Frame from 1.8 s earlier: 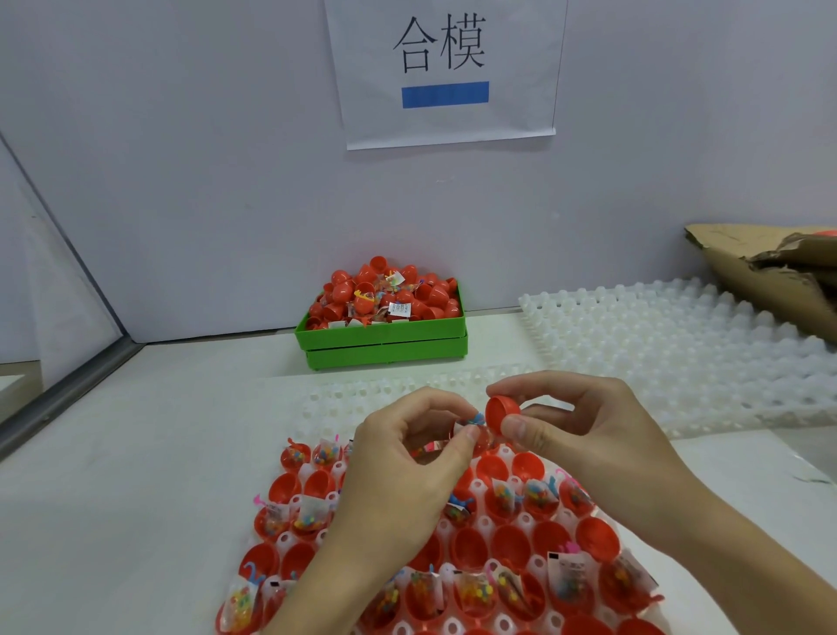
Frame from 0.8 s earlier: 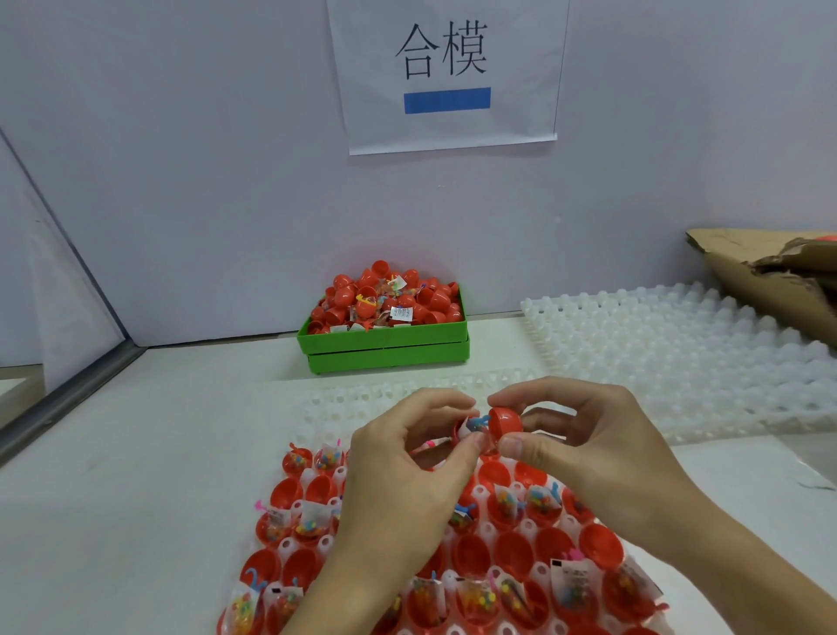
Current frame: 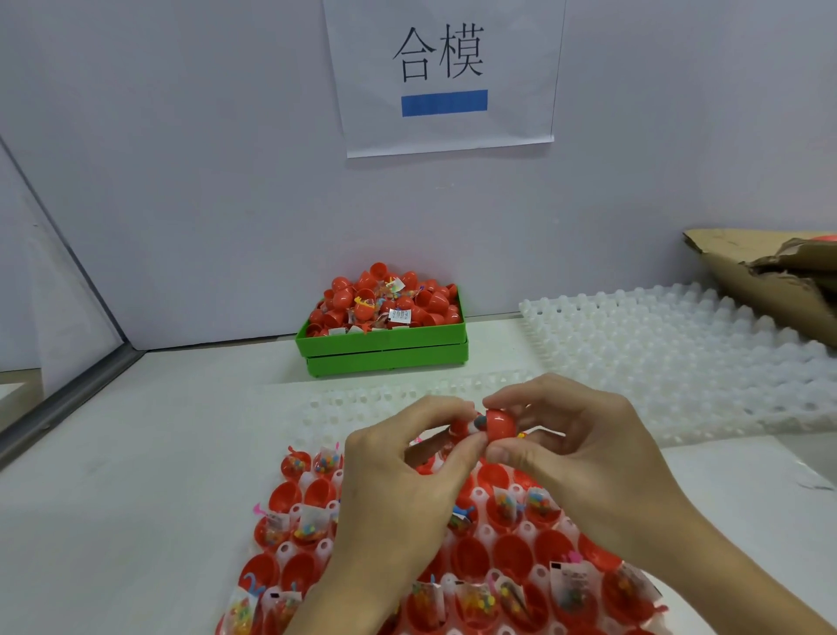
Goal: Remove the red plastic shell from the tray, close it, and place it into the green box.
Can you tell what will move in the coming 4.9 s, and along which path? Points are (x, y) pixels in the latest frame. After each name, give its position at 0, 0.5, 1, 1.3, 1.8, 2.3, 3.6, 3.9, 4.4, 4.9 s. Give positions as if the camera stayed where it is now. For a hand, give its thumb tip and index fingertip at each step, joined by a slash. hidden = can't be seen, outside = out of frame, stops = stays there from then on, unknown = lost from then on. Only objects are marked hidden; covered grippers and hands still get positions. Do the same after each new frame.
left hand: (486, 436)/(491, 416) (477, 433)/(494, 416) (484, 444)/(493, 405) (481, 436)/(498, 412) (491, 438)/(504, 421) (483, 439)/(502, 419) (470, 439)/(502, 423) (478, 445)/(507, 419) (499, 462)/(496, 402) (490, 466)/(495, 409)
right hand: (480, 460)/(482, 409) (481, 462)/(480, 410) (496, 450)/(492, 400) (496, 451)/(488, 403) (492, 451)/(485, 402) (482, 458)/(481, 410) (489, 447)/(478, 405) (491, 441)/(479, 401) stops

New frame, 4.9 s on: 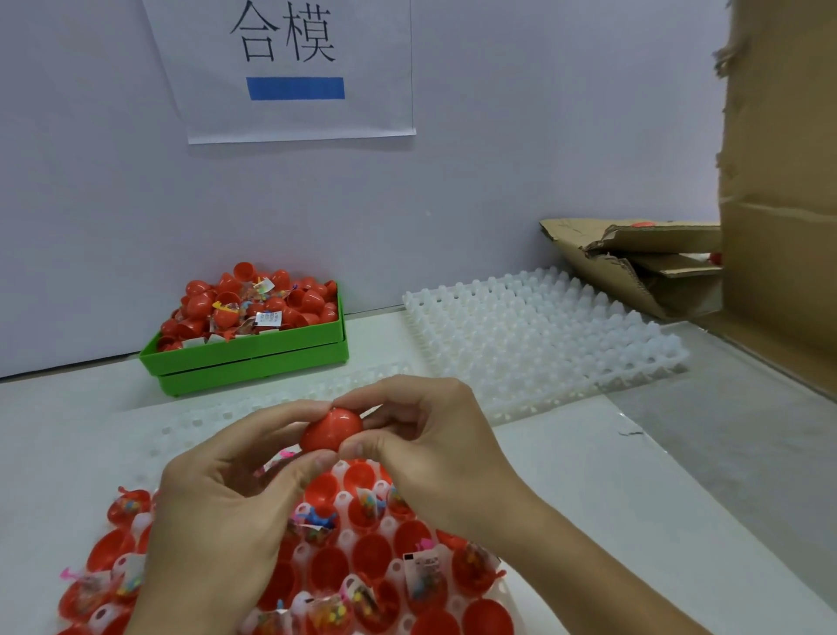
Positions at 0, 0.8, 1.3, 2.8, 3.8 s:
left hand: (336, 469)/(334, 410) (337, 471)/(328, 413) (339, 477)/(341, 417) (326, 453)/(338, 405) (314, 435)/(340, 393)
right hand: (347, 443)/(332, 409) (344, 444)/(341, 399) (347, 448)/(341, 413) (329, 448)/(309, 421) (306, 476)/(293, 429)

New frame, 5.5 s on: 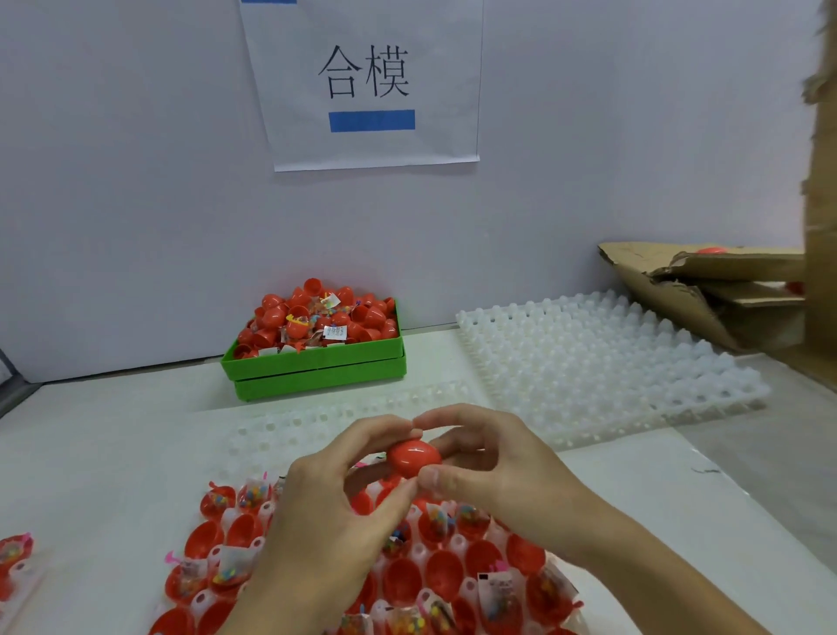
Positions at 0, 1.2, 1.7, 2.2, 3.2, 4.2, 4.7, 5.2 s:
red plastic egg shell with yellow toy: hidden (458, 467) (458, 467) (461, 469) (424, 463) (412, 434) (412, 424) (411, 434)

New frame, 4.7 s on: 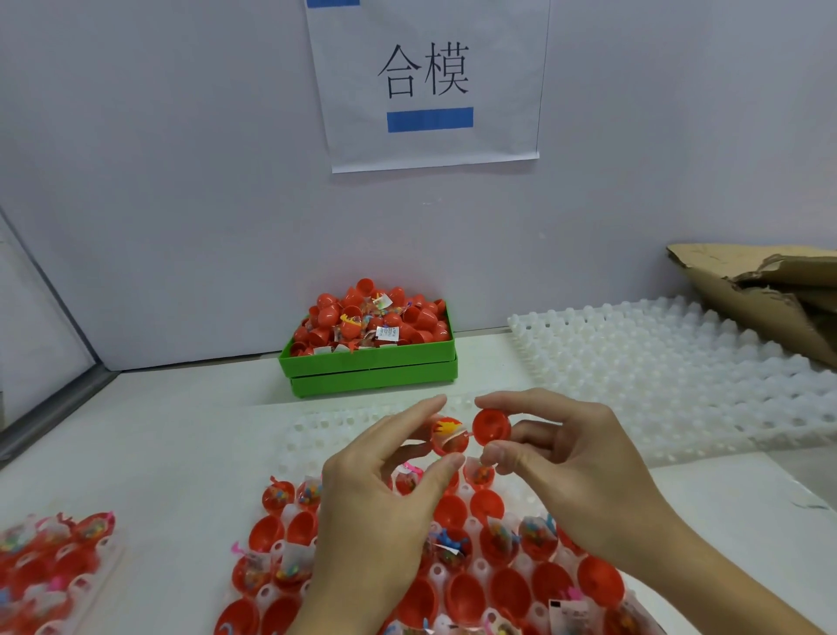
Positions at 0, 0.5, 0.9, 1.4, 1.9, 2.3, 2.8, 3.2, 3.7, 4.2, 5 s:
red plastic egg shell with yellow toy: (469, 432) (469, 442) (460, 455) (466, 443) (465, 444) (464, 440) (463, 448) (462, 454) (464, 461) (449, 450) (462, 440)
left hand: (462, 461)/(463, 409) (465, 459)/(476, 444) (452, 461)/(464, 449) (457, 464)/(473, 430) (477, 471)/(475, 431) (470, 468)/(469, 428) (471, 472)/(474, 431) (470, 477)/(477, 439) (473, 481)/(478, 442) (463, 466)/(457, 390) (478, 453)/(487, 421)
right hand: (483, 451)/(475, 402) (472, 471)/(463, 423) (474, 470)/(456, 430) (476, 459)/(464, 420) (476, 458)/(467, 424) (479, 445)/(468, 421) (484, 455)/(466, 427) (487, 460)/(465, 437) (505, 463)/(466, 444) (456, 458)/(435, 430) (465, 455)/(442, 424)

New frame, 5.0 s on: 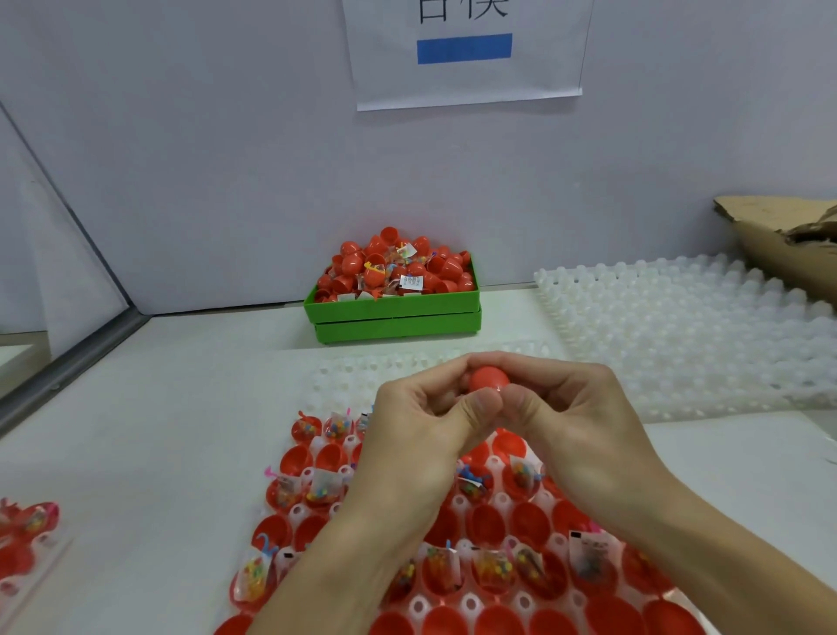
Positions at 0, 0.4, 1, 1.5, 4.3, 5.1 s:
left hand: (510, 386)/(519, 358) (498, 378)/(513, 353) (483, 374)/(512, 365) (441, 355)/(474, 362) unknown
right hand: (494, 391)/(471, 362) (494, 384)/(470, 358) (473, 408)/(461, 370) (481, 398)/(475, 364) unknown

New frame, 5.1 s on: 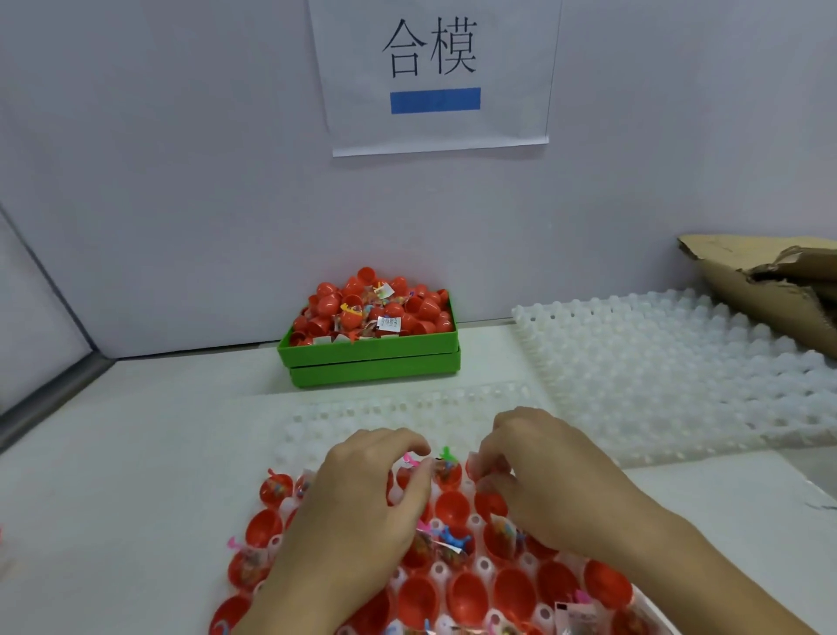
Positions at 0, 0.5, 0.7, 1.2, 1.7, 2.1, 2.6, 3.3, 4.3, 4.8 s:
red plastic egg shell with wrapped toy: (484, 484) (483, 474) (467, 446) (475, 439) (479, 444) (476, 443) (479, 440) (480, 448) stops
left hand: (436, 456)/(442, 447) (472, 469)/(473, 437) (462, 465)/(456, 426) (479, 478)/(462, 430) (479, 479)/(472, 425) (477, 474)/(479, 436) (477, 473)/(470, 420) (473, 463)/(486, 447) (481, 474)/(485, 434) (483, 476)/(486, 436)
right hand: (475, 464)/(456, 465) (483, 463)/(470, 471) (492, 439)/(474, 417) (489, 453)/(483, 418) (497, 451)/(471, 447) (499, 449)/(461, 443) (497, 453)/(483, 417) (481, 474)/(475, 425) (482, 477)/(486, 432) (489, 467)/(479, 436)

